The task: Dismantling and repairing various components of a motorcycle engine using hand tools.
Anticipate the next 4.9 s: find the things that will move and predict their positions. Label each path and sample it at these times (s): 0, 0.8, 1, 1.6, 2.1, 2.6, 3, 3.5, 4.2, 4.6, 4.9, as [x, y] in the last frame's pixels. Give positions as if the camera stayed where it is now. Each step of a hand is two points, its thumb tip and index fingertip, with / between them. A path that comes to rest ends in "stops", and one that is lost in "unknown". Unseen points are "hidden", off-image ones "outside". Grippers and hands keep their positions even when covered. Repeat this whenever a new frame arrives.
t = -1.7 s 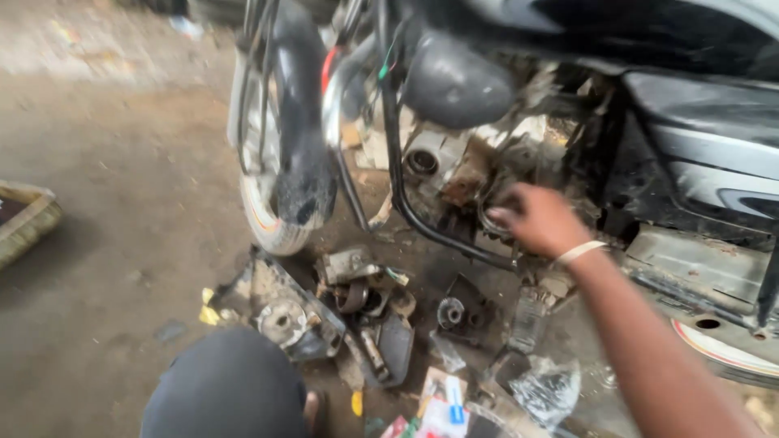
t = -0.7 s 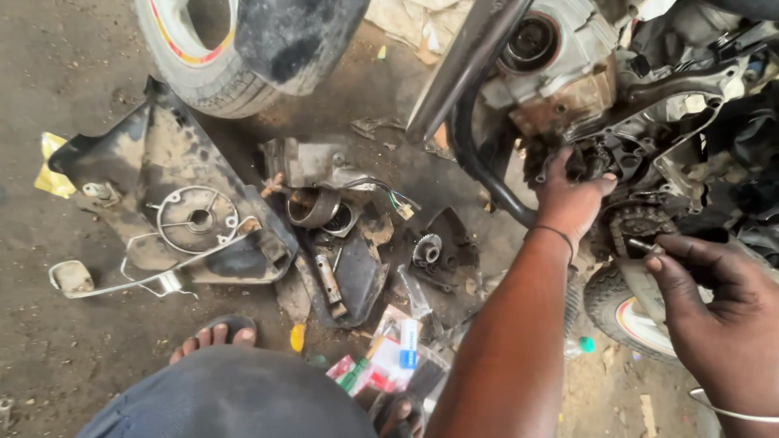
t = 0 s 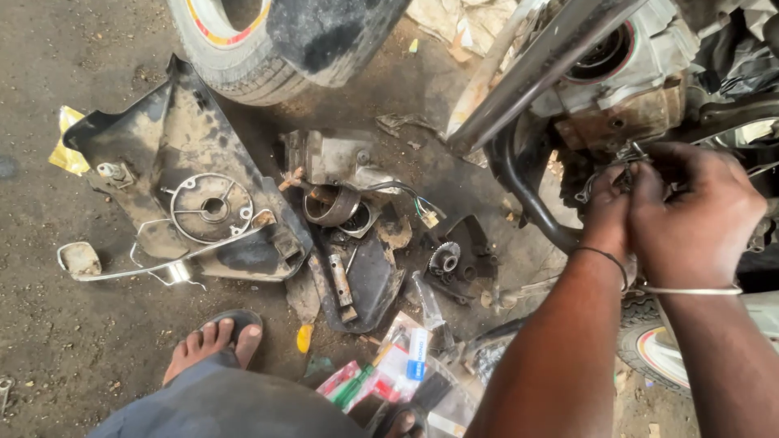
small metal bolt: [637, 151] [617, 145] [613, 144] [639, 132] hidden hidden hidden hidden hidden hidden hidden
left hand: [646, 177]/[633, 167] [605, 174]/[629, 167] [616, 177]/[637, 184] [653, 207]/[637, 180] [610, 201]/[621, 199] [645, 212]/[642, 207] [635, 226]/[637, 222] [636, 225]/[641, 217] [613, 228]/[615, 227] [627, 226]/[625, 221] [635, 221]/[633, 216]
right hand: [647, 172]/[657, 161] [574, 185]/[584, 173] [601, 158]/[615, 148] [638, 146]/[649, 135] [633, 135]/[645, 137] [665, 139]/[645, 151] [661, 143]/[647, 144] [660, 163]/[634, 158] [653, 165]/[649, 160] [644, 173]/[642, 170] [650, 176]/[637, 169]

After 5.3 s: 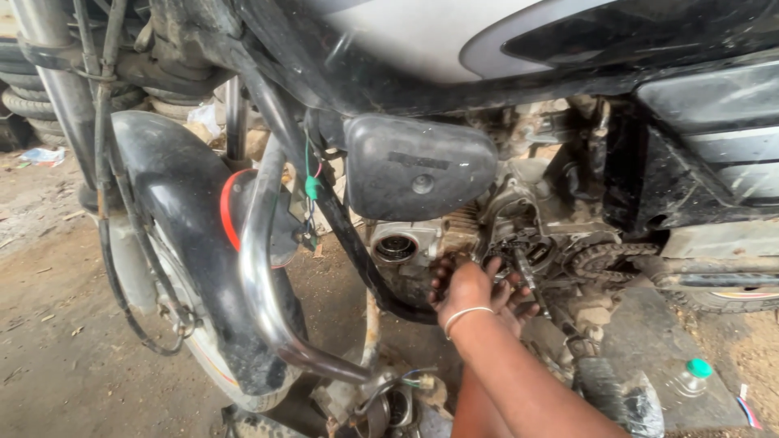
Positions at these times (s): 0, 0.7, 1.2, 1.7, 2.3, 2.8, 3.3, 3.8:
left hand: [501, 284]/[493, 264] [489, 279]/[495, 262] [487, 279]/[493, 264] [494, 286]/[498, 271] [504, 295]/[499, 277] [503, 302]/[497, 281] [505, 301]/[502, 284] [505, 396]/[496, 368]
right hand: [459, 258]/[446, 264] [459, 253]/[453, 260] [460, 253]/[453, 259] [462, 256]/[456, 259] [457, 253]/[450, 259] [464, 255]/[455, 259] [466, 257]/[459, 258] [443, 248]/[430, 254]

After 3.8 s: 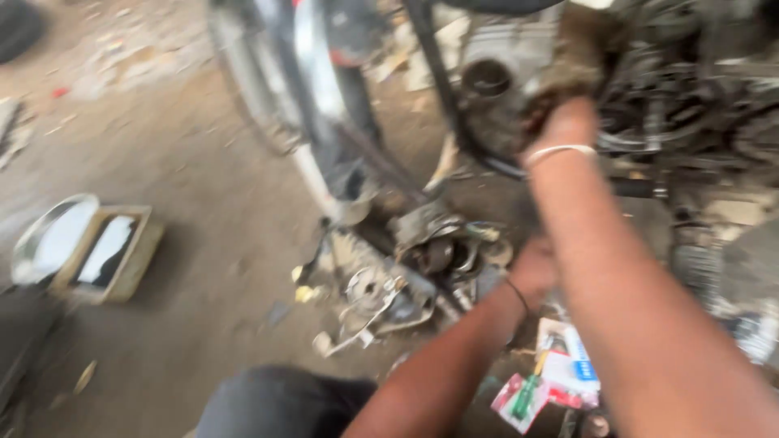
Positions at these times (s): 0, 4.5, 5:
right hand: [566, 93]/[546, 98] [533, 412]/[559, 373] [554, 408]/[566, 396]

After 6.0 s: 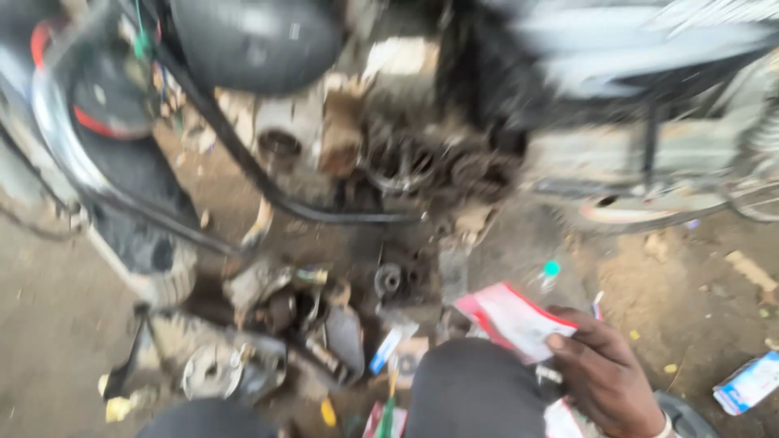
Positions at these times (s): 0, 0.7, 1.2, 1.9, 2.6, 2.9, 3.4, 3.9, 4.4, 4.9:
red and white plastic parts packet: [514, 321] [442, 320] [410, 304] [467, 307] [402, 365] [395, 399] [422, 386] outside outside outside
worn yellow hacksaw blade: [498, 381] [498, 381] [498, 381] [498, 381] [498, 381] [486, 401] [547, 363] [465, 424] outside outside
right hand: [556, 340]/[541, 321] [492, 302]/[479, 293] [453, 310]/[445, 299] [508, 304]/[510, 300] outside [504, 411]/[493, 390] [532, 384]/[535, 371] [488, 430]/[472, 389] outside outside

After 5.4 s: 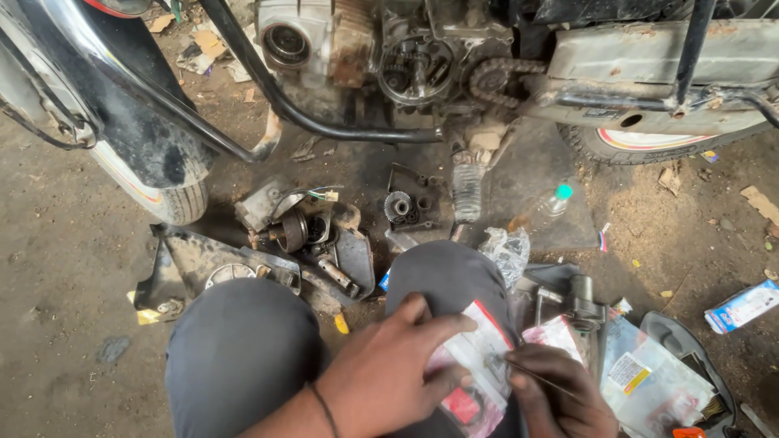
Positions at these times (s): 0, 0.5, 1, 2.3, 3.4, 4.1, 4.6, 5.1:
red and white plastic parts packet: [472, 372] [436, 374] [422, 372] [473, 372] [461, 362] [451, 367] [438, 366] [428, 366]
worn yellow hacksaw blade: [555, 386] [564, 313] [487, 289] [653, 398] [520, 290] [652, 304] [537, 269] [514, 273]
left hand: [460, 381]/[468, 325] [431, 352]/[453, 313] [416, 362]/[442, 310] [454, 366]/[468, 314] [454, 352]/[455, 302] [438, 319]/[454, 304] [430, 345]/[454, 305] [421, 348]/[452, 304]
right hand: [526, 376]/[530, 364] [493, 334]/[497, 318] [459, 320]/[466, 308] [565, 404]/[568, 394] [507, 344]/[504, 331] [556, 344]/[561, 330] [480, 314]/[484, 304] [469, 312]/[475, 300]

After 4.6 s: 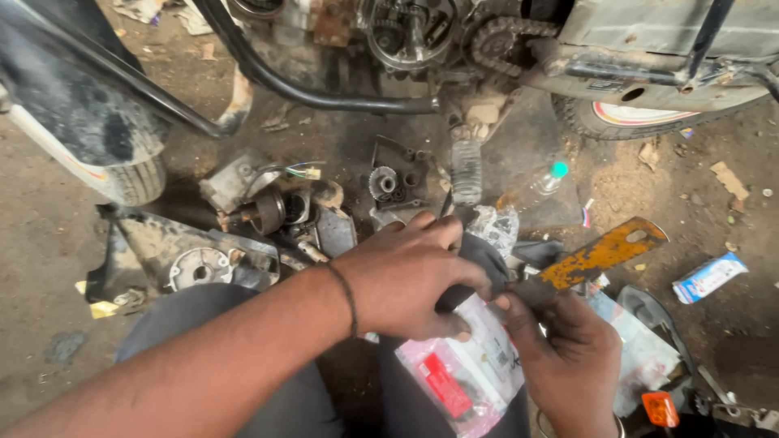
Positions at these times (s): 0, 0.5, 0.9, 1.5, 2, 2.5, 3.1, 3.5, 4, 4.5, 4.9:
red and white plastic parts packet: [465, 367] [452, 366] [452, 371] [447, 366] [445, 366] [449, 366] [450, 369] [450, 366] [485, 360] [504, 375] [521, 367]
worn yellow hacksaw blade: [589, 260] [572, 266] [563, 263] [550, 281] [576, 295] [588, 318] [600, 343] [583, 351] [665, 374] [546, 319] [541, 304]
left hand: [457, 343]/[482, 297] [446, 346]/[478, 295] [445, 346]/[474, 296] [443, 346]/[469, 293] [440, 345]/[469, 291] [441, 343]/[469, 294] [446, 342]/[472, 298] [446, 343]/[474, 296] [460, 333]/[494, 300] [466, 335]/[494, 319] [485, 382]/[514, 340]
right hand: [506, 306]/[511, 295] [495, 304]/[502, 290] [488, 303]/[498, 286] [486, 313]/[499, 304] [497, 328]/[510, 317] [505, 346]/[520, 339] [515, 362]/[530, 356] [516, 373]/[526, 365] [585, 386]/[588, 371] [513, 362]/[516, 349] [523, 349]/[525, 355]

